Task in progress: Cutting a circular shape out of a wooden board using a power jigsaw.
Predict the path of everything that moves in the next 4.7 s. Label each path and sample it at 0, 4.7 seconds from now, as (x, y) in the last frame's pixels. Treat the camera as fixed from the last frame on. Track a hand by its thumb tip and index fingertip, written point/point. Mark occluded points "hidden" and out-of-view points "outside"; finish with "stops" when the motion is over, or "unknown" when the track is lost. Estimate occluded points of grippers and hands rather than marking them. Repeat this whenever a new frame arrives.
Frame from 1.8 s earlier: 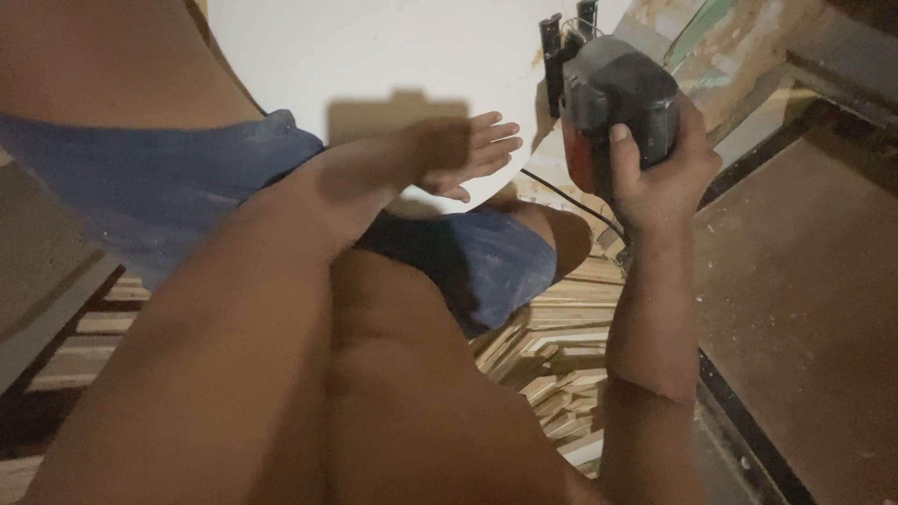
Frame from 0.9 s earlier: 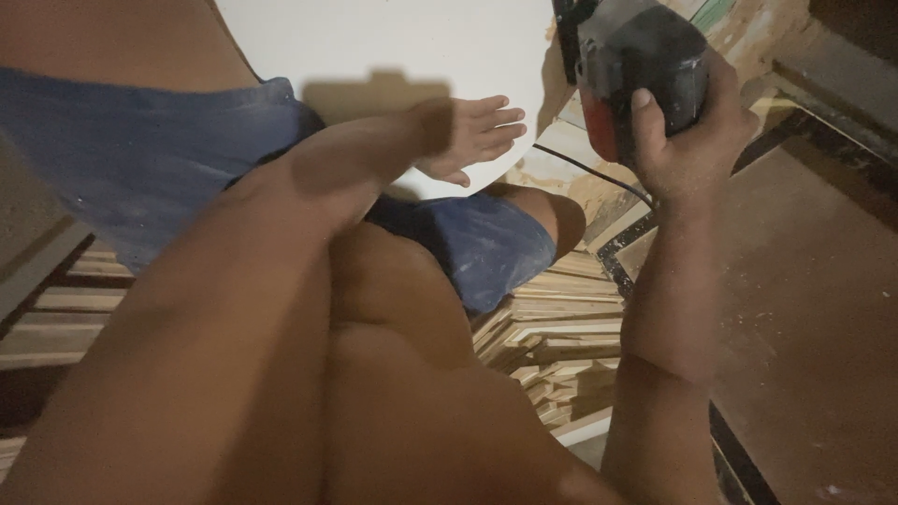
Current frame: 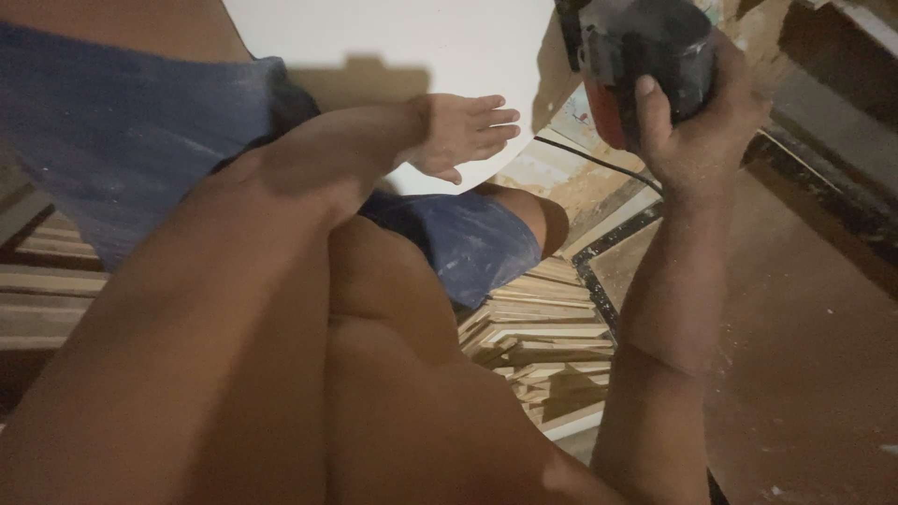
black and red power jigsaw: (636, 63) outside
white wooden board: (400, 56) outside
left hand: (462, 187)/(508, 144) (446, 193)/(491, 152)
right hand: (652, 78)/(697, 34) outside

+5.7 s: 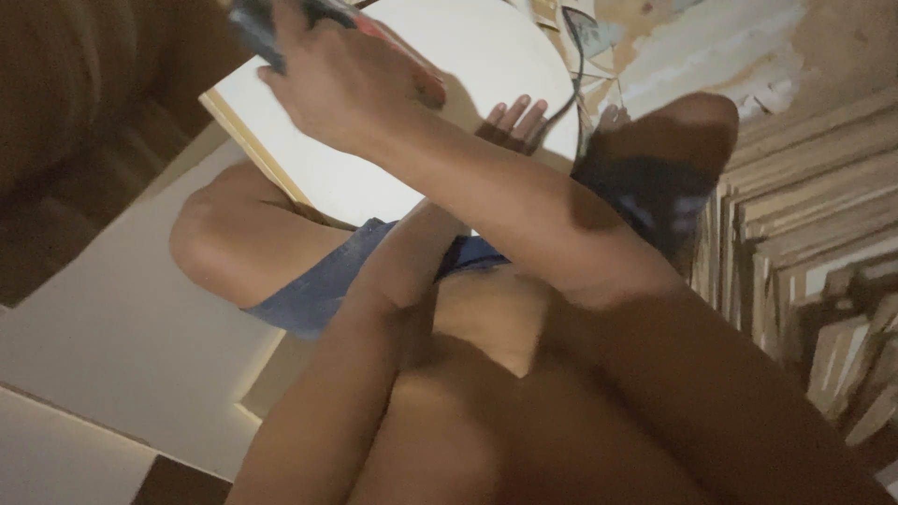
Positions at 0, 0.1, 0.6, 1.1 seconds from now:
black and red power jigsaw: (330, 35) (316, 29) (302, 41) (344, 53)
white wooden board: (407, 112) (420, 110) (393, 140) (386, 172)
left hand: (537, 150)/(547, 119) (536, 148)/(544, 120) (464, 213)/(443, 206) (194, 115)/(234, 144)
right hand: (261, 71)/(289, 2) (251, 69)/(282, 22) (266, 48)/outside (318, 43)/outside

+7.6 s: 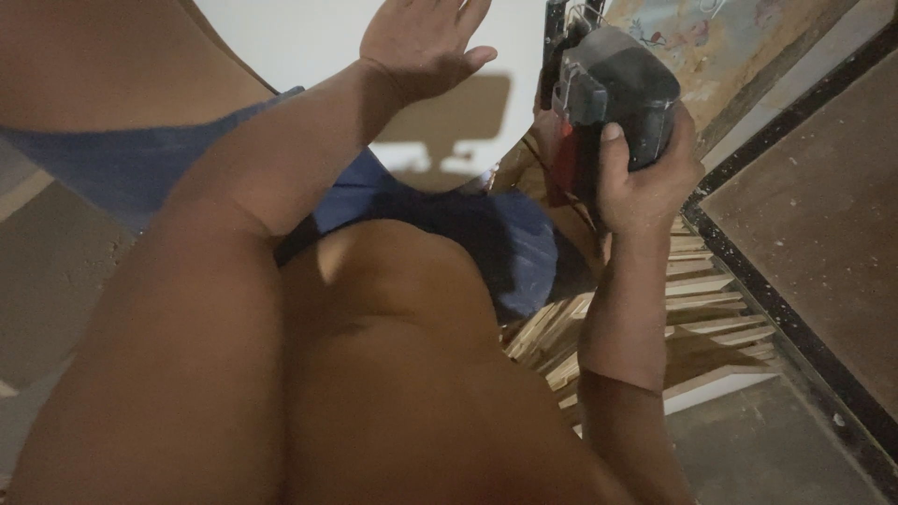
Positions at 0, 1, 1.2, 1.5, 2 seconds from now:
black and red power jigsaw: (606, 105) (615, 82) (618, 74) (619, 63) (622, 43)
right hand: (617, 127)/(658, 96) (631, 101)/(675, 59) (631, 95)/(676, 50) (633, 81)/(678, 39) (635, 61)/(683, 10)

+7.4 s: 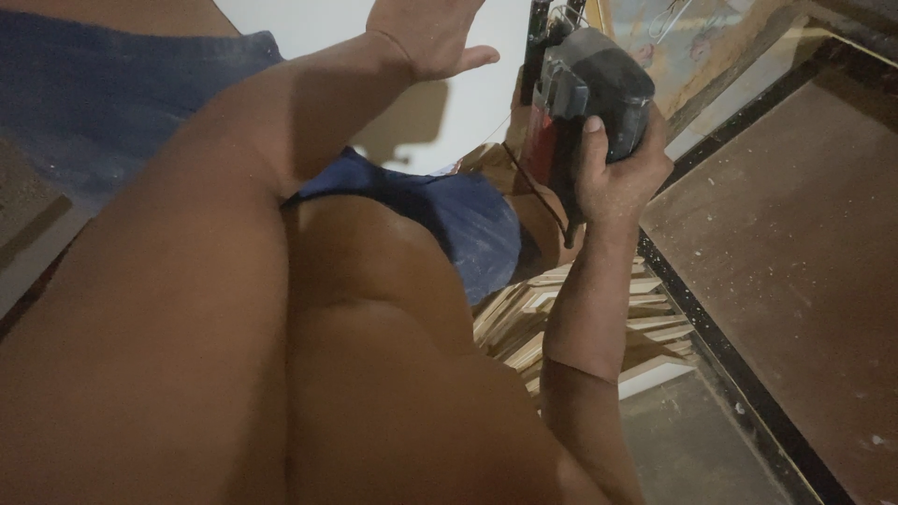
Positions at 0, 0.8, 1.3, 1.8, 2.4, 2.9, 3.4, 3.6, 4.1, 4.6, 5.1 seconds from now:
black and red power jigsaw: (585, 101) (591, 88) (591, 72) (595, 66) (599, 54) (602, 44) (603, 34) (611, 26) (611, 20) (610, 11) outside
white wooden board: hidden hidden outside outside outside outside (351, 9) (367, 17) (378, 25) stops
right hand: (600, 121)/(635, 97) (605, 109)/(640, 82) (603, 102)/(643, 72) (601, 89)/(640, 59) (602, 85)/(649, 49) (610, 74)/(659, 31) (615, 63)/(660, 22) (623, 52)/(665, 16) (626, 44)/outside (622, 35)/outside (624, 24)/outside

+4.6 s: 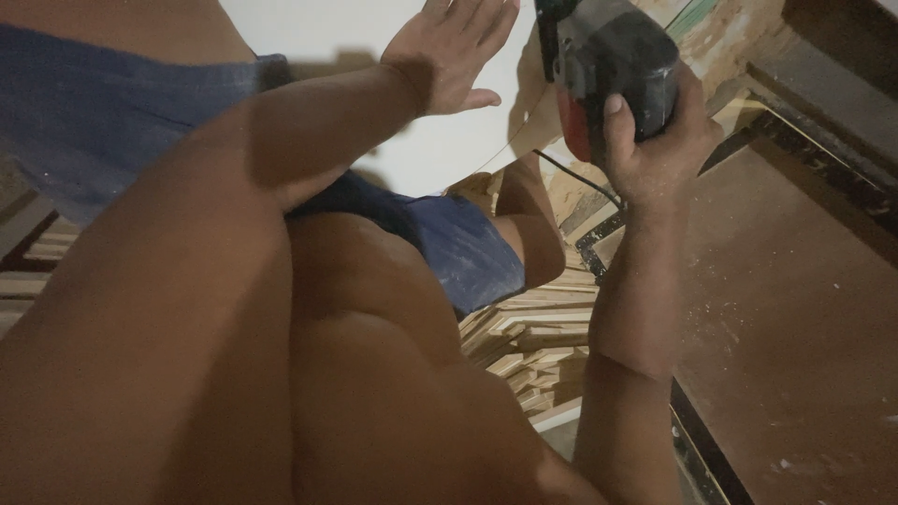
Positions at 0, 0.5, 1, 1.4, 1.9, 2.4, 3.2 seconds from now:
black and red power jigsaw: (608, 74) (612, 66) (615, 60) (616, 52) (620, 46) (622, 33) (622, 7)
white wooden board: (382, 45) (387, 49) (388, 48) (389, 51) (390, 46) (387, 44) (369, 16)
left hand: (498, 101)/(518, 1) (500, 103)/(518, 7) (500, 105)/(517, 6) (501, 103)/(518, 4) (501, 101)/(517, 6) (502, 101)/(516, 4) (502, 78)/outside
right hand: (617, 98)/(665, 61) (621, 89)/(665, 47) (623, 80)/(666, 38) (624, 69)/(665, 29) (626, 60)/(665, 18) (629, 51)/outside (640, 13)/outside

